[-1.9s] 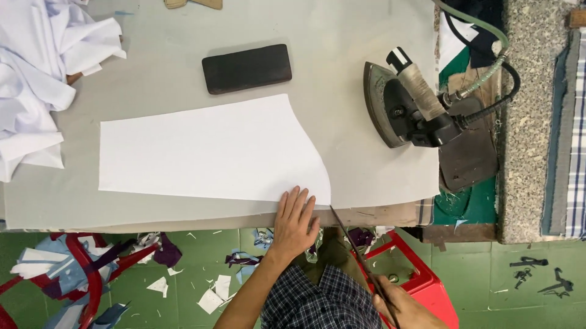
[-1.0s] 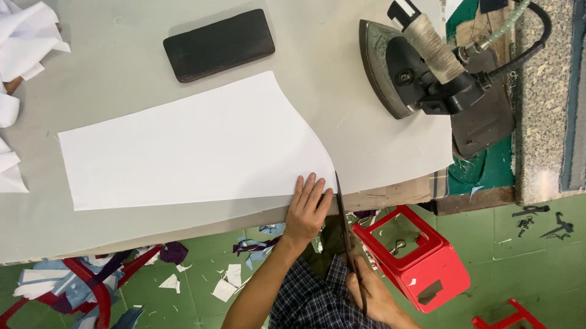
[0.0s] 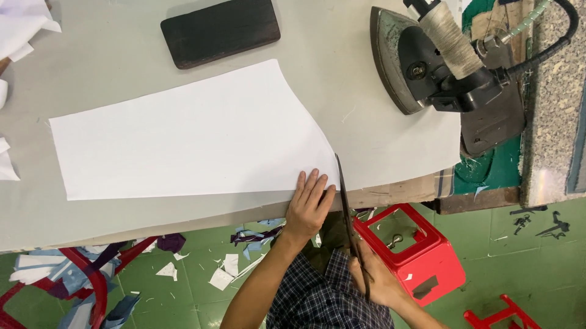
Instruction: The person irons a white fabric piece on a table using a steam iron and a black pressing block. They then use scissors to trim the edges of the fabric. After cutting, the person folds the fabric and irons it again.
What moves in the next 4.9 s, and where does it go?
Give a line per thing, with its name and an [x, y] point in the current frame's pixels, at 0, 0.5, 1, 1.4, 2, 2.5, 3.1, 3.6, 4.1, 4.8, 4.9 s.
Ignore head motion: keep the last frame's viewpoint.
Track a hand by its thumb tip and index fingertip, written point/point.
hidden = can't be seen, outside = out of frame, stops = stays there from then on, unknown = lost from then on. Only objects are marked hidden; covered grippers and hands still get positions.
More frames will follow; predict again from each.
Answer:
large dark tailor's scissors: [350, 225] [349, 224] [358, 224] [354, 220] [360, 215] [359, 209] [363, 205] [361, 197] [359, 185] [366, 170] [393, 147]
right hand: [348, 257]/[343, 231] [345, 257]/[341, 253] [371, 241]/[352, 243] [352, 252]/[350, 255] [364, 250]/[362, 252] [363, 243]/[362, 245] [372, 240]/[366, 237] [371, 232]/[363, 226] [370, 219]/[368, 220] [368, 215]/[382, 194] [412, 182]/[414, 154]

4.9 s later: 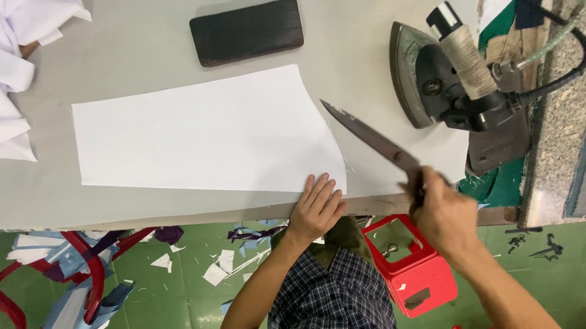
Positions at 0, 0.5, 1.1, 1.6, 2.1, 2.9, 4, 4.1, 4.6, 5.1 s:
large dark tailor's scissors: [401, 159] [452, 40] outside [397, 86] [365, 86] [390, 113] [330, 77] stops
white fabric sleeve piece: [219, 135] [219, 135] [219, 135] [219, 135] [219, 135] [230, 141] [189, 146] stops
left hand: [347, 200]/[342, 191] [328, 145]/[308, 121] [249, 44]/[216, 15] [265, 173]/[230, 168] [262, 172]/[226, 171] [108, 164]/[83, 180] [248, 177]/[216, 176] stops
right hand: [416, 193]/[421, 167] [496, 66]/[494, 51] outside [436, 104]/[430, 99] [392, 100]/[395, 110] [414, 138]/[408, 128] [361, 78]/[369, 92] [360, 85]/[364, 92] [360, 92]/[359, 88] [359, 93]/[363, 90]

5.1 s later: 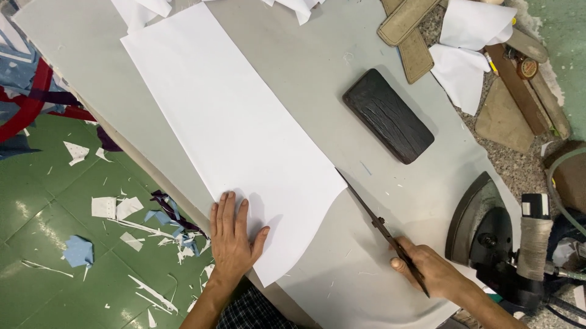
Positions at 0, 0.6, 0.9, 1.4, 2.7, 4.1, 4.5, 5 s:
large dark tailor's scissors: [379, 224] [369, 213] [369, 214] [361, 205] [395, 242] hidden hidden hidden
white fabric sleeve piece: [235, 137] [235, 137] [235, 137] [235, 137] [244, 145] outside outside outside
left hand: [268, 227]/[246, 201] [267, 226]/[246, 202] [268, 227]/[246, 202] [267, 226]/[245, 202] [224, 271]/[224, 257] outside outside outside
right hand: [391, 261]/[390, 254] [379, 247]/[377, 239] [380, 248]/[377, 244] [370, 237]/[372, 237] [365, 270]/[391, 258] [24, 102]/outside outside outside

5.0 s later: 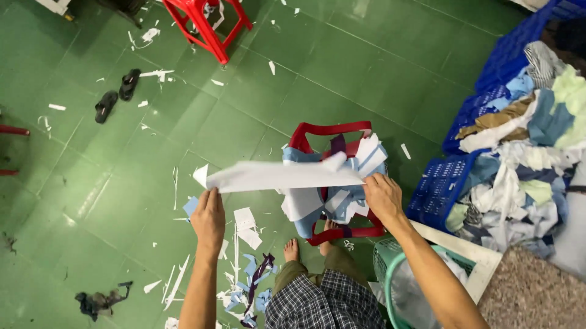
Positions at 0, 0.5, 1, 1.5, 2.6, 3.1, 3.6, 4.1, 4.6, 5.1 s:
white fabric sleeve piece: [286, 175] [293, 188] [293, 188] hidden hidden hidden hidden hidden hidden hidden
left hand: [216, 194]/[217, 189] [266, 254]/[254, 239] outside/[321, 324] outside outside outside outside outside outside outside
right hand: [364, 184]/[366, 183] [352, 240]/[355, 235] outside outside outside outside outside outside outside outside

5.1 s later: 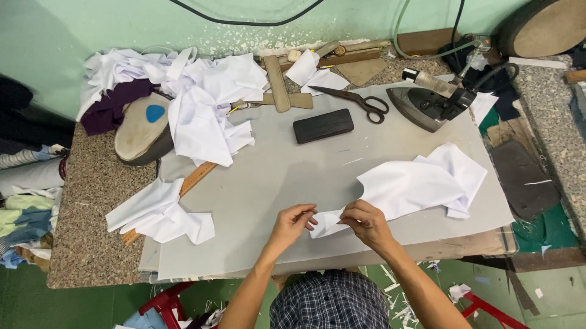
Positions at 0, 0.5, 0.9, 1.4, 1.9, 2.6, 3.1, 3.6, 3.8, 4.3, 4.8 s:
large white shirt back panel: [407, 189] [417, 188] [356, 202] outside [352, 267] [333, 193] [330, 206] [329, 209] [329, 216] stops
steam iron: [428, 104] [428, 104] [428, 104] [428, 104] [428, 104] [428, 104] [428, 104] [428, 104] [428, 104] [427, 98] [440, 103]
left hand: [311, 215]/[317, 206] [336, 214]/[344, 213] [233, 250]/[231, 254] outside [224, 217]/[225, 218] [290, 226]/[272, 209] [275, 274]/[255, 254] [303, 242]/[283, 225] [306, 257]/[284, 240] [429, 208]/[405, 186] [353, 217]/[331, 203]
right hand: [341, 218]/[342, 219] [347, 216]/[348, 217] [397, 194]/[396, 196] [343, 304]/[345, 308] [464, 215]/[462, 218] [399, 214]/[408, 196] [411, 266]/[418, 244] [407, 241]/[407, 216] [428, 253]/[421, 231] [455, 102]/[454, 84] [430, 88]/[435, 87]

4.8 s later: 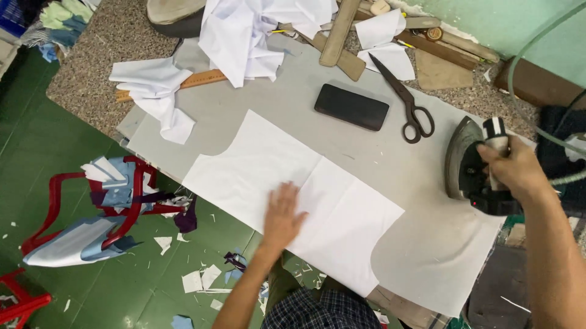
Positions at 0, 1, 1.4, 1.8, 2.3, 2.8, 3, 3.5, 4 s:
steam iron: [483, 166] [220, 170] [207, 163] [284, 210] [359, 244] [367, 238] [368, 240] [392, 225] [386, 214]
black pressing block: [352, 107] [352, 107] [352, 107] [352, 107] [352, 107] [352, 107] [352, 107] [324, 105] [277, 89]
left hand: [307, 212]/[297, 187] [149, 203]/[128, 195] [152, 197]/[130, 184] [244, 178]/[241, 152] [249, 179]/[248, 154] [271, 163]/[271, 133] [324, 134]/[332, 106] [313, 119]/[320, 97] [273, 150]/[267, 130]
right hand: [480, 146]/[488, 148] [176, 173]/[191, 160] [162, 159]/[181, 151] [253, 192]/[271, 198] [352, 219]/[366, 234] [370, 221]/[388, 217] [363, 219]/[385, 220] [386, 204]/[405, 209] [369, 204]/[386, 194]

